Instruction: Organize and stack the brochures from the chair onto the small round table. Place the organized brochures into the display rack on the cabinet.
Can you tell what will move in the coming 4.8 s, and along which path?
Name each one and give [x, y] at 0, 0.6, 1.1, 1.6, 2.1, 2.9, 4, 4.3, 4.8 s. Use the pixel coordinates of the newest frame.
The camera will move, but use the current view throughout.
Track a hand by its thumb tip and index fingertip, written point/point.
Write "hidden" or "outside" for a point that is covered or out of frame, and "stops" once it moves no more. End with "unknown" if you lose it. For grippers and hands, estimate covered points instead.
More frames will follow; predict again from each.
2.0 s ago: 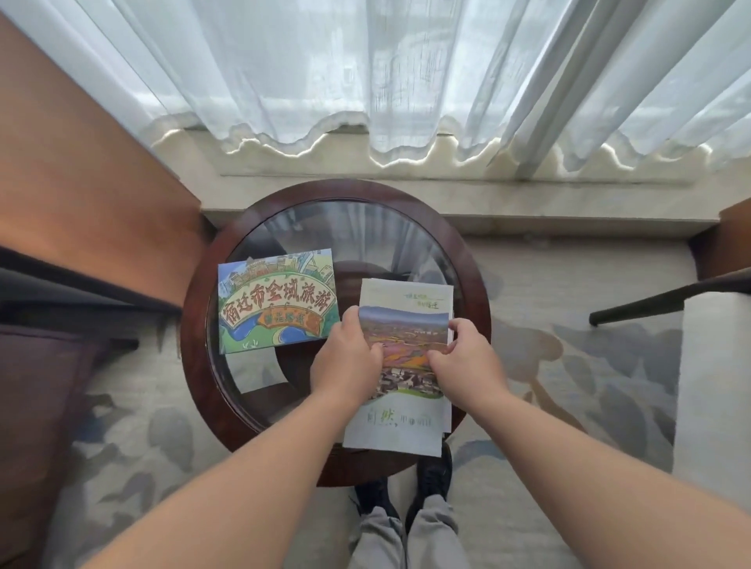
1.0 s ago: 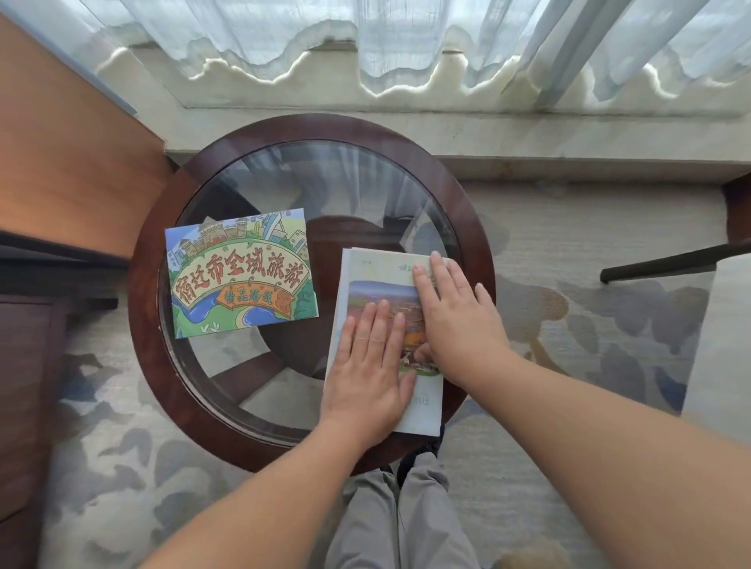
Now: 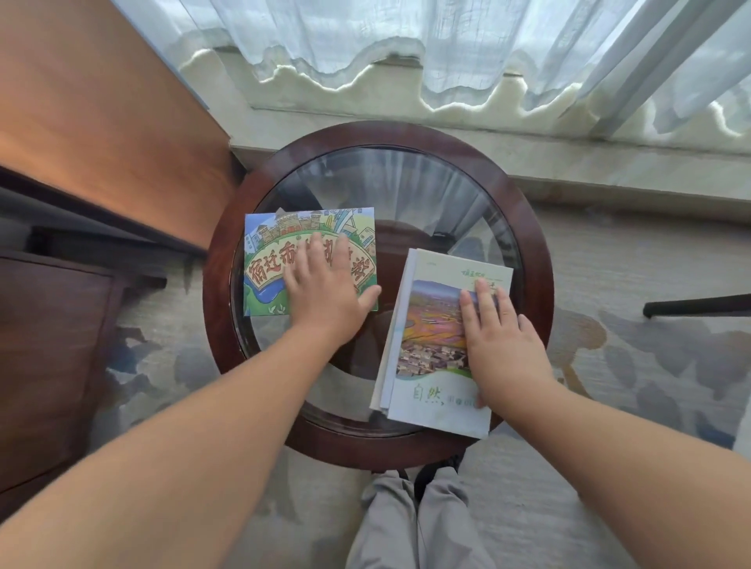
green cartoon tourist map: [309, 260] [299, 274] [359, 248] [454, 350] [456, 345] [449, 347] outside hidden hidden
brochure with landscape photo: [448, 343] outside stops
left hand: [374, 284]/[338, 235] [346, 302]/[340, 256] [334, 299]/[359, 250] [415, 427]/[440, 398] [470, 324]/[455, 272] [421, 308]/[391, 316] unknown
right hand: [480, 366]/[471, 284] [479, 379]/[470, 283] [456, 328]/[477, 280] [494, 350]/[507, 347] [458, 362]/[486, 277] [467, 344]/[501, 342] outside unknown

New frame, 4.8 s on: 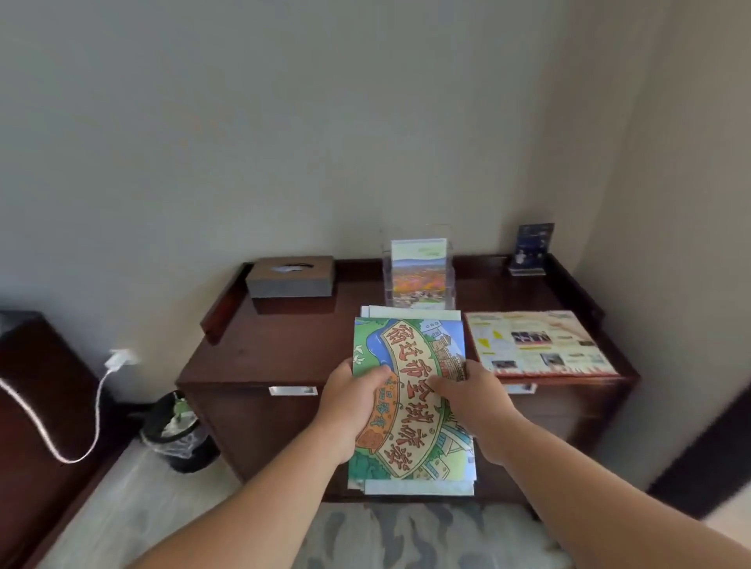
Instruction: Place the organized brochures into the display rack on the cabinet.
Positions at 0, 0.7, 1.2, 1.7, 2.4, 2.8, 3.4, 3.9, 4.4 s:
green cartoon tourist map: [411, 399] [331, 340] [312, 338] [314, 348] [319, 321] [340, 287] [396, 256] [424, 252] [422, 291]
left hand: [387, 366]/[389, 365] [310, 317]/[316, 319] [296, 314]/[292, 320] [308, 314]/[297, 298] [312, 276]/[301, 286] [326, 245]/[332, 238] [375, 241]/[384, 235] [395, 235]/[392, 239] [389, 264]/[387, 267]
right hand: [430, 375]/[437, 373] [345, 314]/[350, 317] [322, 320]/[337, 315] [323, 332]/[344, 328] [335, 315]/[342, 315] [354, 265]/[357, 264] [420, 240]/[424, 239] [448, 232]/[455, 234] [451, 261]/[448, 255]

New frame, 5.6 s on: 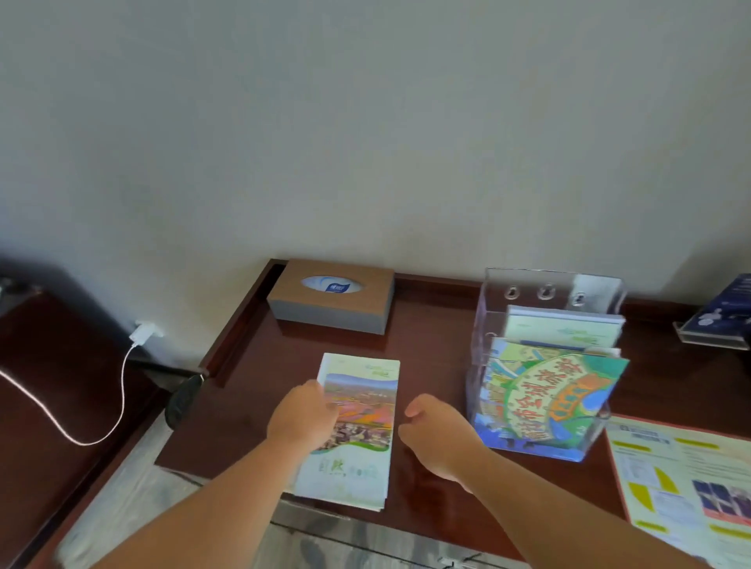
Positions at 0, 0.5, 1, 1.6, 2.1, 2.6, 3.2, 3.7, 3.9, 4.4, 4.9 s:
brochure with landscape photo: [352, 428] [351, 426] [378, 437] [377, 338] [523, 204] [593, 229] [569, 289] stops
left hand: [329, 395]/[321, 393] [326, 397]/[325, 402] [344, 411]/[336, 426] [345, 311]/[349, 315] [469, 189]/[462, 199] [536, 220]/[532, 231] [508, 285]/[510, 291] [503, 283]/[508, 291] [509, 278]/[512, 284] [372, 320]/[375, 326] [316, 400]/[310, 408]
right hand: [403, 423]/[405, 417] [375, 436]/[382, 440] [403, 441]/[404, 435] [420, 340]/[414, 352] [570, 217]/[568, 215] [644, 224]/[638, 222] [615, 293]/[613, 301] [610, 292]/[617, 304] [618, 291]/[610, 275] [443, 310]/[431, 299] [378, 424]/[378, 426]

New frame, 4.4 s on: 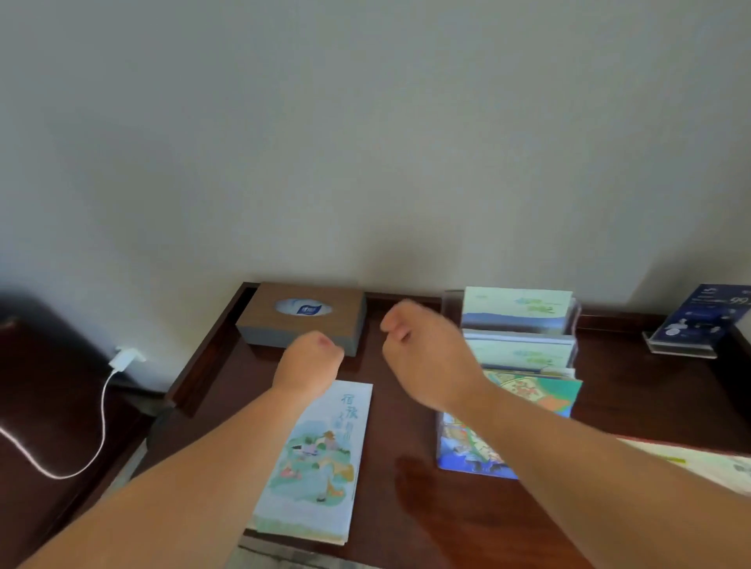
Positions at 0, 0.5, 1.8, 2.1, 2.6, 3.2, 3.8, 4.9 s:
white booklet with watercolor illustration: [317, 458] [311, 453] [316, 444] [319, 468] [332, 468] [346, 292] [512, 206] [518, 274]
left hand: [333, 347]/[336, 353] [282, 430]/[277, 439] [297, 413]/[300, 420] [289, 442]/[287, 435] [304, 440]/[301, 433] [310, 262]/[313, 272] [462, 193]/[469, 184] [462, 260]/[457, 276]
right hand: [394, 339]/[383, 328] [344, 454]/[346, 454] [355, 441]/[357, 442] [353, 469]/[354, 472] [365, 468]/[365, 470] [400, 283]/[394, 277] [574, 200]/[563, 199] [581, 274]/[568, 269]

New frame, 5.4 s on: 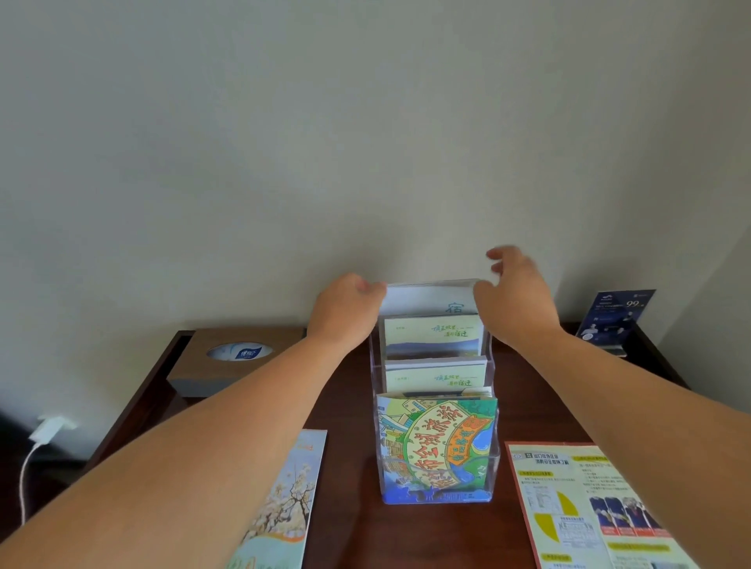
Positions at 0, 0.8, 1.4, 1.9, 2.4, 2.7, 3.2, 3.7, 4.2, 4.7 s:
brochure with blossom photo: [285, 504] [284, 517] [287, 422] [267, 398] [367, 244] [421, 269] [431, 310] [430, 332] stops
left hand: [376, 281]/[371, 302] [241, 489]/[228, 500] [226, 435]/[232, 434] [216, 404]/[227, 393] [315, 263]/[316, 265] [375, 279]/[375, 284] [391, 329]/[390, 337] [389, 346]/[392, 371] [385, 341]/[385, 346] [385, 336]/[385, 341]
right hand: [486, 284]/[488, 252] [295, 489]/[305, 492] [305, 427]/[299, 425] [296, 399]/[290, 401] [419, 245]/[411, 247] [475, 265]/[469, 269] [482, 319]/[487, 330] [481, 341]/[480, 357] [484, 342]/[477, 343] [480, 340]/[476, 342]

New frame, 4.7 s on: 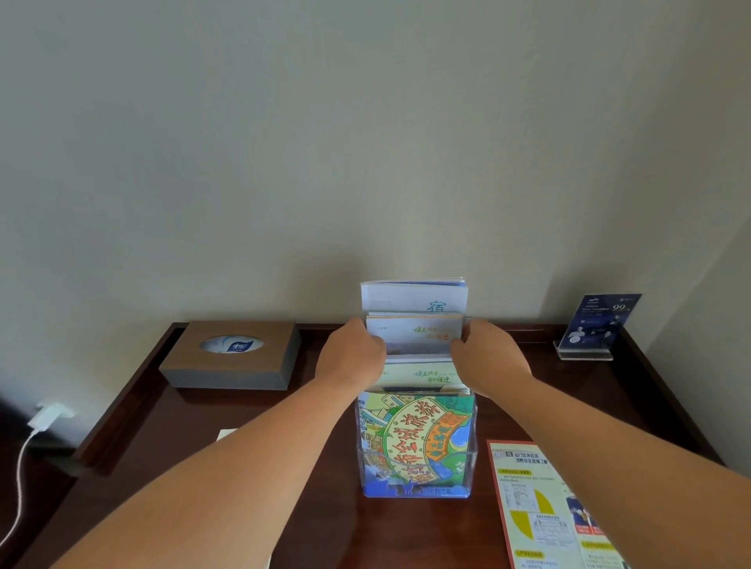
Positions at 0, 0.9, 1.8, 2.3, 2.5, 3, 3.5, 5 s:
cream food guide booklet: [225, 435] [225, 435] [229, 489] [246, 287] [323, 218] [409, 234] [416, 232] [412, 300]
left hand: [368, 333]/[368, 338] [315, 347]/[305, 360] [224, 442]/[218, 463] [214, 251]/[220, 268] [290, 202]/[283, 199] [367, 217]/[361, 208] [374, 218]/[370, 209] [358, 291]/[365, 301]
right hand: [461, 339]/[458, 342] [380, 340]/[381, 330] [257, 491]/[261, 492] [321, 277]/[309, 281] [399, 215]/[386, 218] [465, 233]/[454, 237] [470, 231]/[459, 237] [463, 296]/[452, 305]

